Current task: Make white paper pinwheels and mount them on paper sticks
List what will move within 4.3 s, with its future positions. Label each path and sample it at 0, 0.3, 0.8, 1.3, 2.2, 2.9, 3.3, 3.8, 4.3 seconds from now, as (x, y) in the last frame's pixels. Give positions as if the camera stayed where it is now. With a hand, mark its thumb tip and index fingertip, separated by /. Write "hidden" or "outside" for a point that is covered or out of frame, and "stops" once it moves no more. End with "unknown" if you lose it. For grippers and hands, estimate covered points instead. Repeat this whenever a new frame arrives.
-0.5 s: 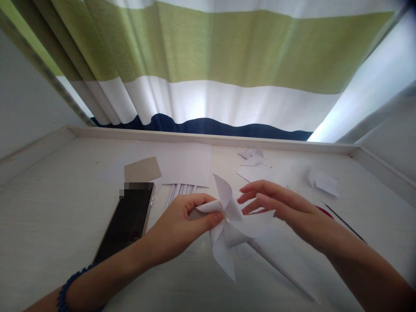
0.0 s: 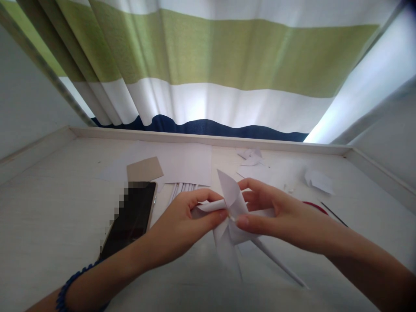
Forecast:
white paper pinwheel on a paper stick: (233, 218) (229, 219) (229, 216) (229, 215) (223, 210) (220, 208) (217, 205) (209, 198) (240, 152)
left hand: (229, 209)/(237, 215) (225, 212)/(229, 215) (222, 212)/(226, 216) (222, 211)/(226, 213) (219, 206)/(224, 208) (217, 205)/(222, 207) (216, 203)/(221, 206) (201, 192)/(206, 191) (168, 136)/(181, 133)
right hand: (241, 221)/(233, 198) (233, 229)/(225, 216) (229, 226)/(215, 216) (229, 220)/(220, 220) (236, 214)/(231, 212) (227, 215)/(223, 215) (228, 212)/(221, 211) (258, 207)/(260, 185) (249, 212)/(239, 212)

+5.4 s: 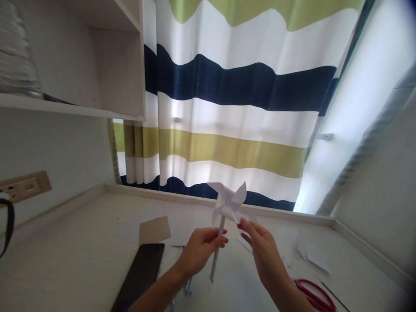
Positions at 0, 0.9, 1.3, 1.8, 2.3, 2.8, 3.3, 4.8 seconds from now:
white paper pinwheel on a paper stick: (227, 207) (236, 211) (234, 210) (231, 209) (231, 210) (231, 211) (211, 194) (337, 243)
left hand: (226, 238)/(228, 234) (232, 250)/(235, 249) (232, 248)/(235, 248) (232, 247)/(233, 245) (235, 250)/(235, 249) (237, 253)/(238, 253) (228, 225)/(228, 224) (374, 300)/(338, 265)
right hand: (242, 219)/(234, 220) (252, 202)/(247, 206) (252, 198)/(248, 205) (240, 217)/(237, 211) (236, 217)/(235, 215) (239, 215)/(235, 214) (234, 264)/(228, 264) (406, 311)/(403, 303)

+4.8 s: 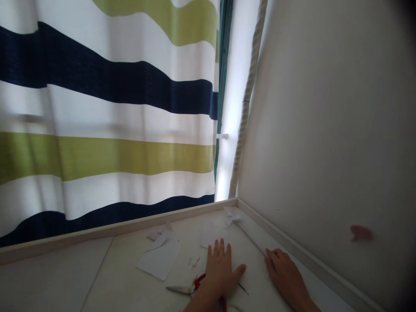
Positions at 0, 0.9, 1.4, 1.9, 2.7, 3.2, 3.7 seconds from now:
red-handled scissors: (197, 285) (197, 285) (180, 297) outside (170, 299) (164, 310) (166, 305)
left hand: (245, 264)/(230, 244) (214, 255)/(213, 236) outside/(106, 303) outside unknown
right hand: (266, 258)/(265, 251) (220, 278)/(219, 265) unknown

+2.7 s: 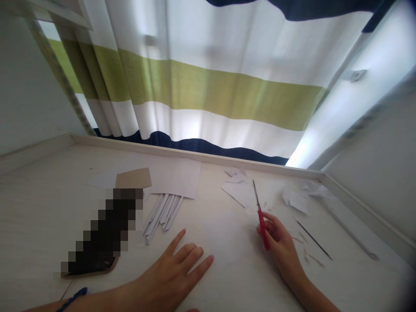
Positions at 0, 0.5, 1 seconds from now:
red-handled scissors: (261, 220) (253, 224) (251, 222)
left hand: outside/(217, 264) (211, 278)/(212, 234) (192, 222)/(186, 226)
right hand: (258, 225)/(258, 215) (254, 232)/(257, 220) (255, 230)/(257, 220)

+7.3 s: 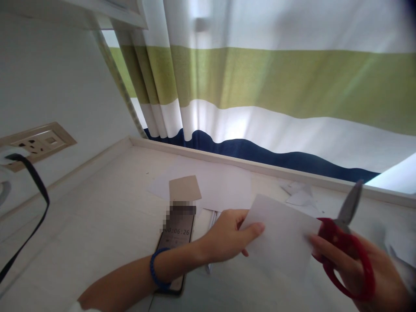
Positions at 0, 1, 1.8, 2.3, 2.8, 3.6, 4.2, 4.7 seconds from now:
red-handled scissors: hidden (380, 263) (352, 310) outside outside stops
square sheet of white paper: (281, 238) (293, 217) (283, 219) (281, 211) stops
left hand: (266, 227)/(267, 233) (305, 240)/(307, 253) (319, 265)/(321, 279) (306, 245)/(315, 264) (303, 244)/(311, 262) (305, 244)/(311, 257) stops

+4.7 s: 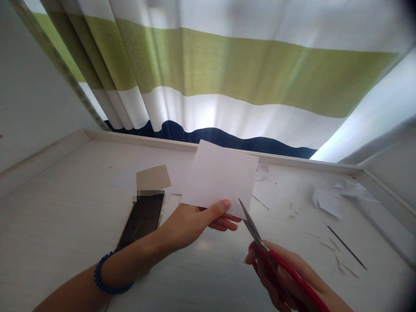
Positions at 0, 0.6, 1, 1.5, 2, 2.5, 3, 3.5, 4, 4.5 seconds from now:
right hand: (271, 263)/(246, 264) (271, 263)/(245, 260) (274, 272)/(246, 263) (272, 268)/(245, 262) (271, 266)/(245, 264) (268, 261)/(247, 263) (265, 258)/(250, 267) (268, 263)/(254, 271) (270, 264)/(257, 269) (267, 261)/(257, 272)

